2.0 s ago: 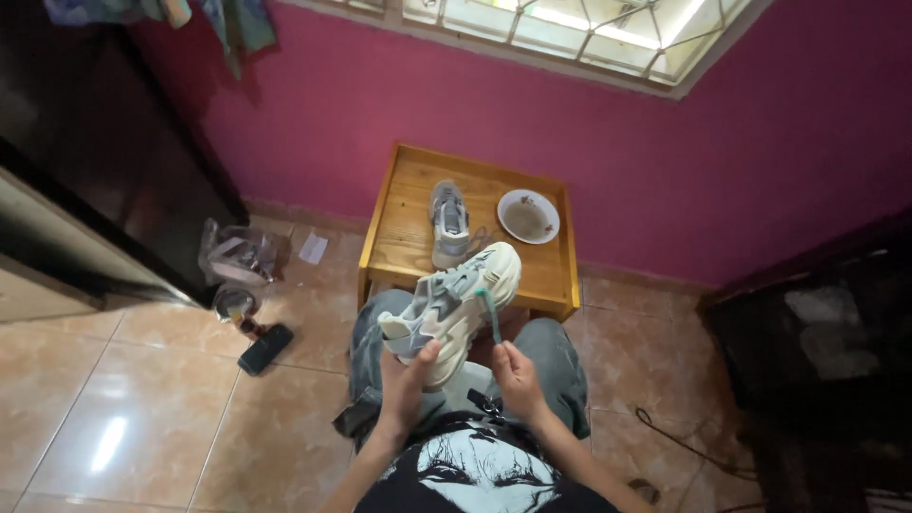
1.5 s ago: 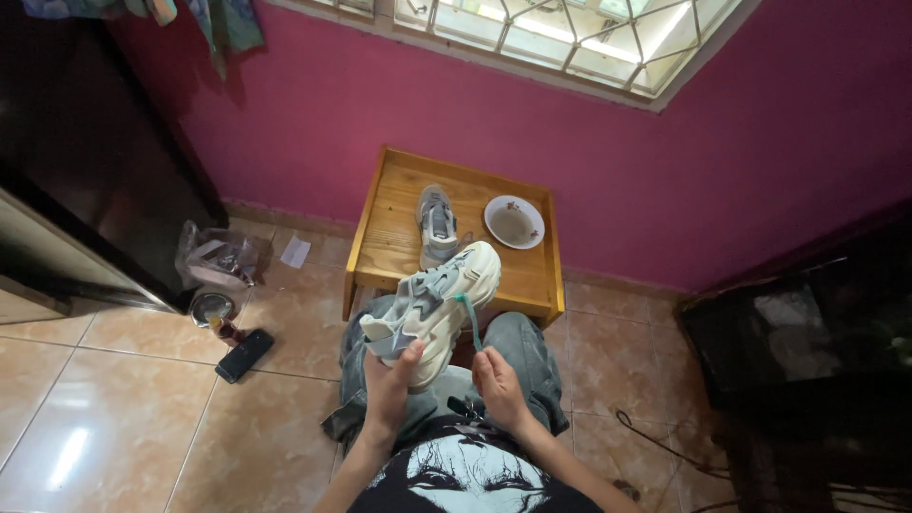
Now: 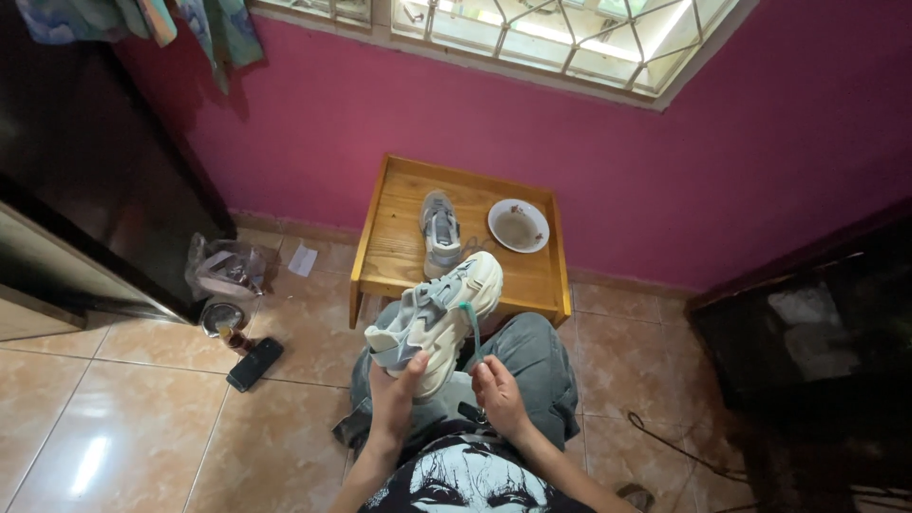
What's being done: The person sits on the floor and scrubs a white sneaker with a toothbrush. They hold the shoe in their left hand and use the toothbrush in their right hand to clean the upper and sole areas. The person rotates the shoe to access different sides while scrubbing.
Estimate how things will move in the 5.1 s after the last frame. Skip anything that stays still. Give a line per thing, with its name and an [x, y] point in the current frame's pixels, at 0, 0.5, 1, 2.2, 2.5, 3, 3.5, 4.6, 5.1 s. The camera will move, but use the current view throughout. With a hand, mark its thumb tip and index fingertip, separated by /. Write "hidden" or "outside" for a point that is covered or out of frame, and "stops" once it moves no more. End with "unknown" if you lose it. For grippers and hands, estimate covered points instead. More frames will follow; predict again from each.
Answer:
white and grey sneaker: [436, 319] [437, 319] [444, 323] [447, 325] [453, 329] [466, 336] [469, 337] [476, 344] [464, 340]
teal toothbrush: [476, 332] [479, 336] [484, 340] [489, 340] [499, 331] [507, 327] [508, 323] [512, 330] [486, 346]
left hand: [426, 355]/[415, 326] [430, 353]/[419, 328] [437, 356]/[423, 326] [439, 359]/[431, 331] [446, 362]/[431, 330] [456, 364]/[443, 341] [459, 367]/[446, 341] [468, 372]/[454, 348] [468, 364]/[431, 340]
right hand: [481, 367]/[473, 379] [483, 366]/[475, 380] [489, 369]/[480, 383] [493, 372]/[484, 383] [507, 369]/[506, 365] [517, 367]/[513, 356] [520, 367]/[515, 356] [521, 369]/[517, 359] [508, 378]/[506, 362]

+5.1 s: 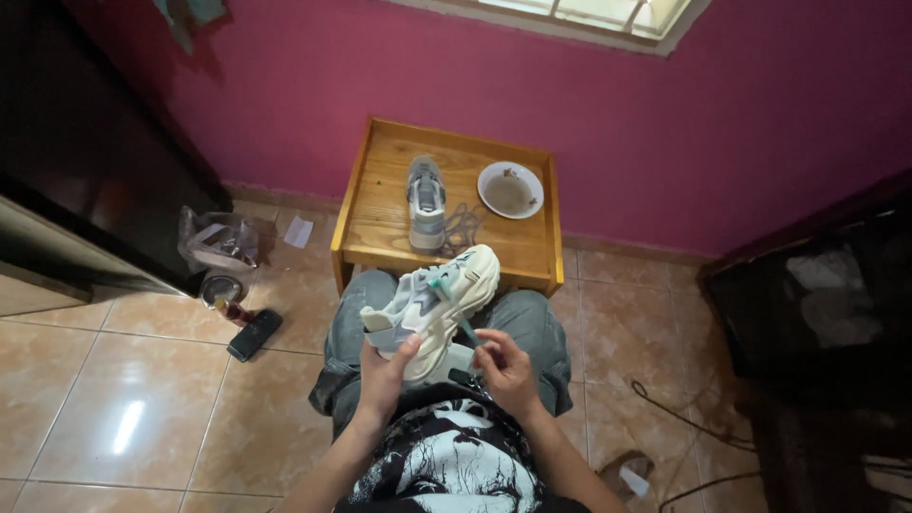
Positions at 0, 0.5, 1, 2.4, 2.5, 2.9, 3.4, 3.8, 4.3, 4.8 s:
white and grey sneaker: [430, 309] [431, 304] [425, 302] [410, 295] [409, 295] [410, 297] [429, 304] [433, 309] stops
teal toothbrush: [459, 315] [498, 288] [476, 317] [471, 306] [446, 328] [459, 313] [450, 318] [481, 303] stops
left hand: [431, 334]/[398, 309] [429, 329]/[397, 304] [415, 324]/[389, 306] [395, 319]/[376, 307] [392, 318]/[376, 308] [395, 314]/[383, 312] [421, 333]/[393, 310] [439, 339]/[400, 312] [437, 344]/[401, 308] [433, 345]/[398, 306]
right hand: [481, 348]/[479, 331] [501, 335]/[500, 321] [485, 344]/[480, 325] [489, 352]/[484, 332] [481, 361]/[473, 344] [482, 357]/[475, 341] [479, 359]/[473, 338] [496, 349]/[490, 326] stops

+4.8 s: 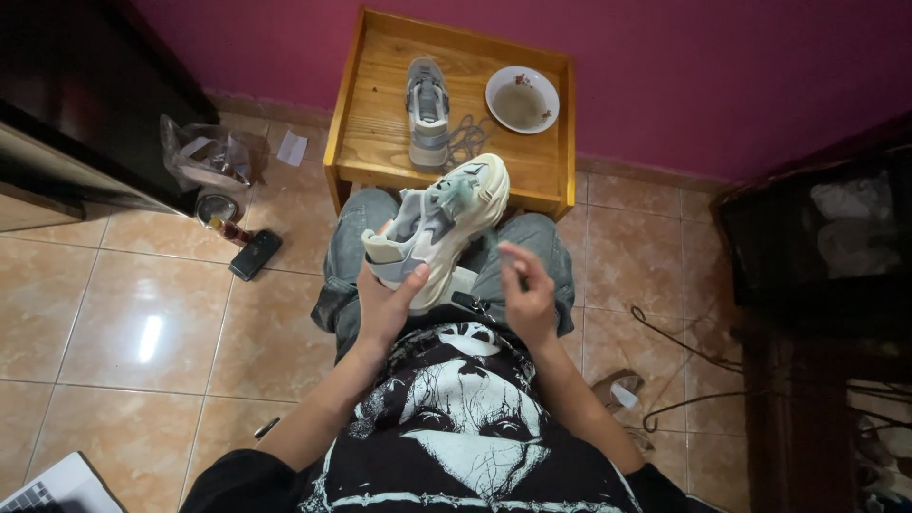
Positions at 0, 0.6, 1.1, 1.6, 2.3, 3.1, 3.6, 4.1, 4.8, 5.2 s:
white and grey sneaker: [436, 228] [438, 227] [429, 212] [420, 213] [408, 205] [424, 214] [432, 224] [429, 219] [422, 220] [434, 226]
teal toothbrush: [486, 228] [493, 217] [493, 219] [482, 228] [478, 229] [426, 265] [447, 249] [463, 233] [462, 240] [463, 248]
left hand: [431, 266]/[393, 224] [433, 273]/[393, 225] [427, 276]/[381, 222] [402, 253]/[377, 230] [376, 241]/[364, 225] [408, 239]/[385, 222] [415, 244]/[382, 228] [402, 236]/[381, 232] [387, 237]/[384, 231] [381, 239]/[395, 239]
right hand: [500, 269]/[496, 247] [509, 267]/[506, 250] [517, 267]/[513, 251] [497, 266]/[487, 271] [491, 264]/[486, 270] [459, 285]/[456, 298] [472, 279]/[470, 290] [492, 270]/[481, 273] [476, 280]/[469, 266] [478, 284]/[462, 281]

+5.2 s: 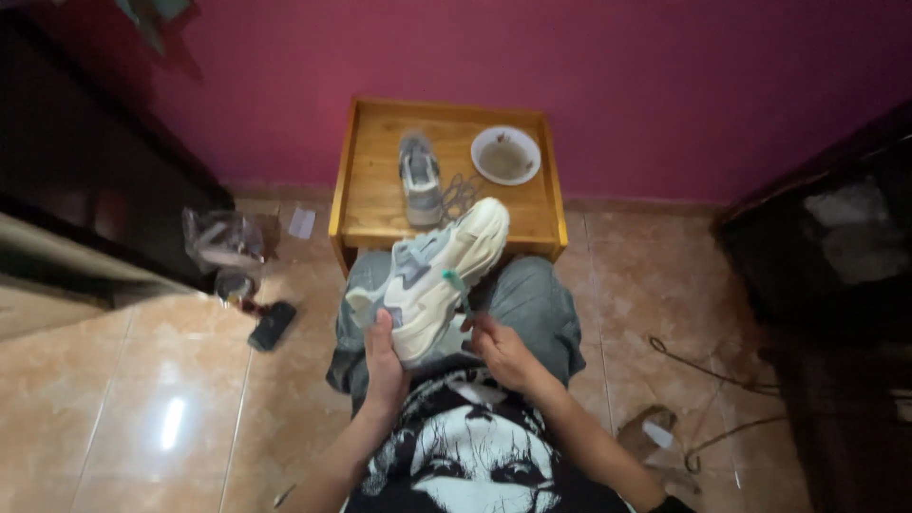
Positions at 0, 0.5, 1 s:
left hand: [381, 296]/[395, 295] [384, 299]/[397, 315] [367, 300]/[398, 285]

